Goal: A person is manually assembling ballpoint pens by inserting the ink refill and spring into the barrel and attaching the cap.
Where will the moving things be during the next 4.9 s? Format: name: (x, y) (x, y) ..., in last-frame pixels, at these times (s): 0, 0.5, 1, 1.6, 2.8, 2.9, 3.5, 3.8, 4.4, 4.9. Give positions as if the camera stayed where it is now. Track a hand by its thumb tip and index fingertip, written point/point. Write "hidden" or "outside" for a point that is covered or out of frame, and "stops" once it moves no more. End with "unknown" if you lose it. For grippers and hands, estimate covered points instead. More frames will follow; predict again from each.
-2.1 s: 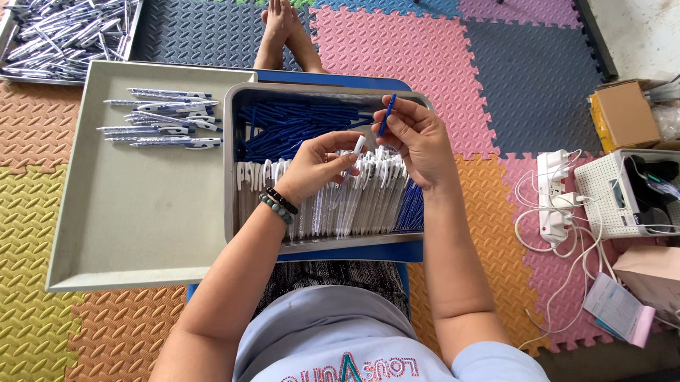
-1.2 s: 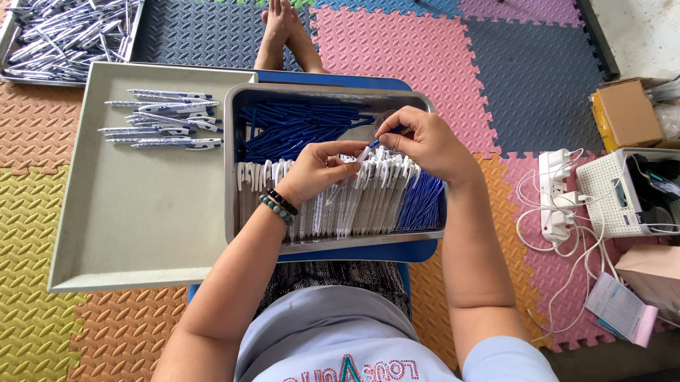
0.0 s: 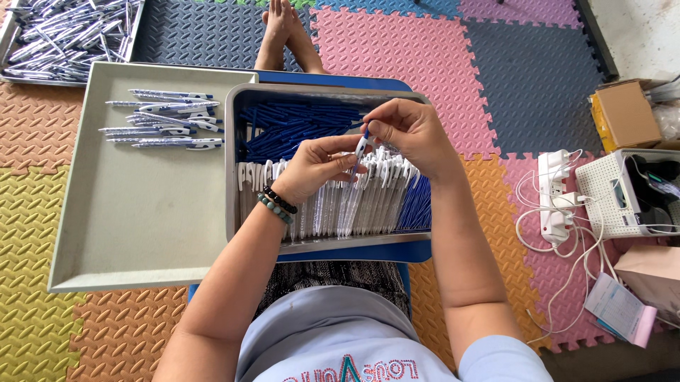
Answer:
clear pen barrel with white clip: (356, 159) (354, 160) (355, 161) (256, 112) (174, 166) stops
clear pen barrel with white clip: hidden hidden hidden hidden hidden (320, 166) (336, 156) stops
left hand: (358, 159)/(363, 136) (356, 158)/(361, 136) (357, 157)/(362, 136) (261, 116)/(271, 96) (328, 178)/(318, 161) (326, 179)/(320, 159) (336, 166)/(343, 135) (339, 157)/(340, 122) stops
right hand: (364, 125)/(364, 117) (364, 132)/(368, 128) (365, 131)/(367, 131) (426, 141)/(431, 138) (412, 140)/(410, 134) (415, 135)/(412, 130) (408, 134)/(412, 127) (410, 127)/(410, 125) (406, 138)/(407, 135) (400, 146)/(401, 136)

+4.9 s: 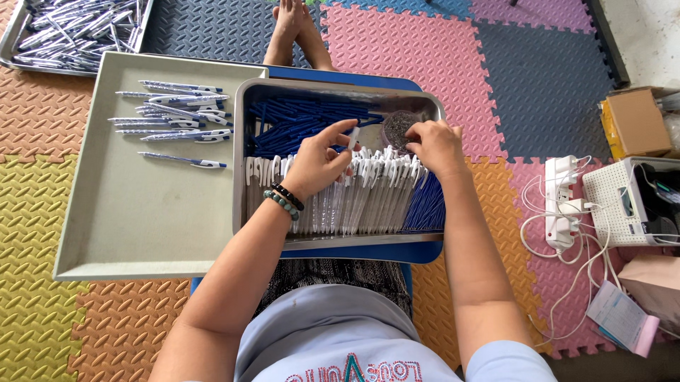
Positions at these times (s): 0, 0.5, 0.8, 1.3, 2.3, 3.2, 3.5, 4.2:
clear pen barrel with white clip: (348, 151) (352, 151) (356, 154) (355, 154) (355, 155) (363, 162) stops
small metal spring: hidden (410, 133) (383, 126) (378, 135) hidden hidden hidden hidden
thin blue ink refill: hidden hidden hidden hidden hidden (439, 142) (408, 116) (404, 118)
left hand: (346, 155)/(355, 122) (350, 156)/(358, 129) (353, 157)/(365, 137) (354, 158)/(367, 138) (354, 159)/(366, 135) (357, 170)/(372, 142) stops
right hand: (408, 147)/(409, 137) (410, 134)/(415, 128) (385, 128)/(387, 126) (378, 135)/(385, 135) (438, 173)/(441, 175) (453, 128)/(456, 129) (432, 98)/(443, 93) (426, 93)/(434, 89)

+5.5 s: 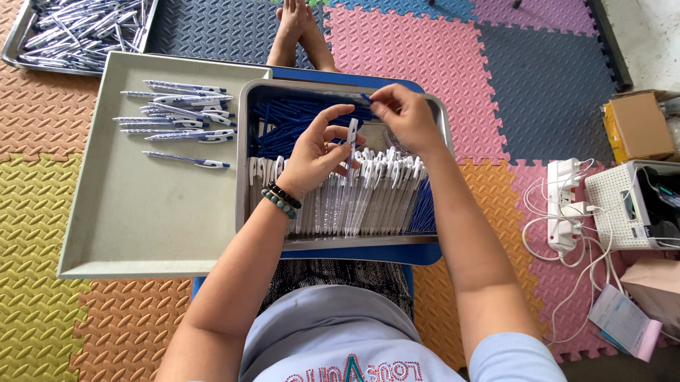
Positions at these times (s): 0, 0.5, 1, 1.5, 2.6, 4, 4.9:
clear pen barrel with white clip: (351, 145) (355, 149) (359, 153) (360, 152) (359, 148) (219, 108) (200, 153)
blue pen plunger: (368, 100) (380, 119) (380, 115) (375, 119) (371, 121) hidden hidden
left hand: (349, 150)/(351, 107) (353, 155)/(363, 123) (358, 156)/(369, 130) (363, 154)/(369, 126) (361, 152)/(366, 127) (216, 118)/(230, 100) (346, 194)/(334, 170)
right hand: (370, 107)/(370, 100) (384, 107)/(385, 108) (378, 114)/(388, 94) (378, 107)/(383, 98) (370, 115)/(373, 118) (426, 125)/(425, 121) (434, 147)/(434, 143)

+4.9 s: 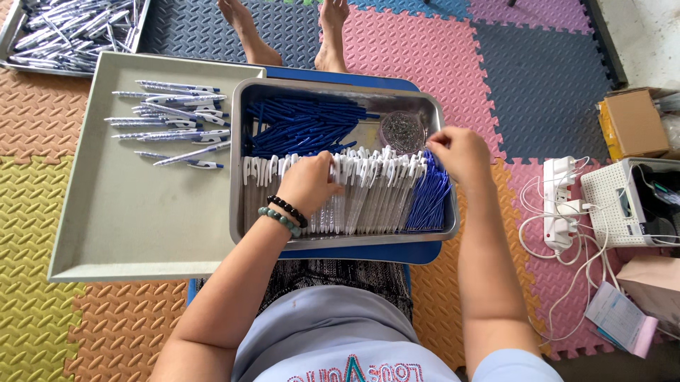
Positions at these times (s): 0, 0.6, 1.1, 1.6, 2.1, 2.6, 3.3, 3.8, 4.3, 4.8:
clear pen barrel with white clip: hidden (336, 165) (356, 151) (358, 154) (357, 154) (357, 151) (358, 154) (364, 159) (363, 159) (347, 134)
small metal spring: hidden hidden (396, 117) (370, 127) hidden hidden hidden hidden hidden hidden
thin blue ink refill: hidden hidden hidden hidden hidden hidden (424, 191) (419, 110) (391, 111) hidden
left hand: (341, 195)/(330, 170) (334, 183)/(337, 153) (366, 156)/(362, 137) (368, 159)/(365, 138) (367, 160)/(364, 139) (367, 157)/(363, 136) (363, 154)/(364, 138) (368, 164)/(373, 145) (370, 164)/(372, 140) (351, 138)/(347, 113)
right hand: (429, 147)/(429, 142) (400, 145)/(399, 141) (397, 111)/(404, 105) (370, 121)/(380, 114) (391, 129)/(396, 123) (417, 192)/(427, 191) (418, 194)/(423, 190) (426, 102)/(450, 80) (391, 108)/(402, 81) (377, 100)/(373, 93)

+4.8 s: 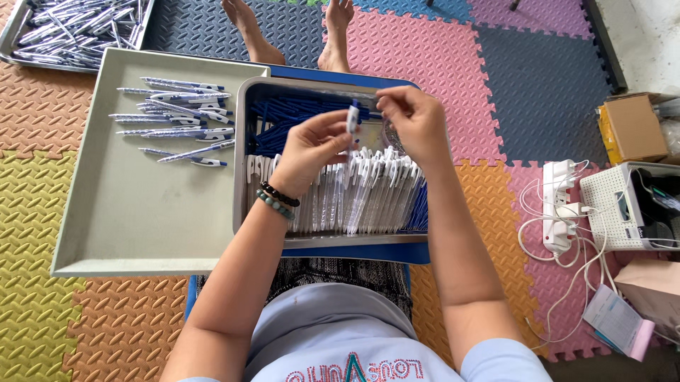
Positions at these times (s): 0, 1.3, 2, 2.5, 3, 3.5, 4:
clear pen barrel with white clip: (351, 132) (348, 132) (353, 139) stops
blue pen plunger: hidden (377, 107) (380, 107) (378, 104) (375, 107) (370, 111) (365, 118)
left hand: (355, 136)/(351, 111) (351, 136)/(339, 100) (356, 141)/(357, 120) (363, 147)/(363, 124) stops
right hand: (381, 98)/(377, 92) (375, 110)/(379, 82) (380, 98)/(386, 83) (374, 96)/(390, 86) (376, 102)/(377, 92) (375, 101)/(373, 97) (363, 115)/(367, 113)

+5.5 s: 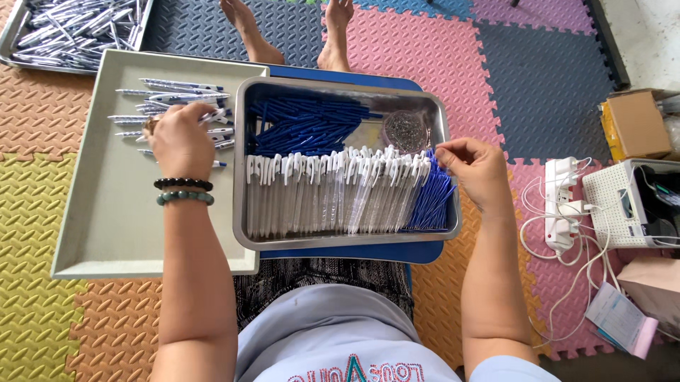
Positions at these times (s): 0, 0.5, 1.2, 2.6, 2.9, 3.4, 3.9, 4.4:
clear pen barrel with white clip: (191, 123) (187, 149) stops
clear pen barrel with white clip: hidden hidden (359, 160) (346, 135) (339, 126) (371, 154) (369, 155) (365, 144)
small metal spring: hidden hidden hidden (412, 114) (410, 114) (383, 125) (380, 128) hidden
left hand: (205, 125)/(213, 109) (355, 172)/(350, 166) (361, 179)/(358, 165) (350, 146)/(346, 121) (342, 137)/(340, 114) (372, 167)/(375, 145) (370, 167)/(375, 146) (365, 152)/(370, 131)
right hand: (437, 149)/(441, 145) (426, 138)/(426, 133) (408, 121)/(408, 117) (414, 110)/(415, 106) (414, 107)/(416, 103) (388, 114)/(395, 109) (383, 126)/(387, 121) (450, 168)/(451, 168)

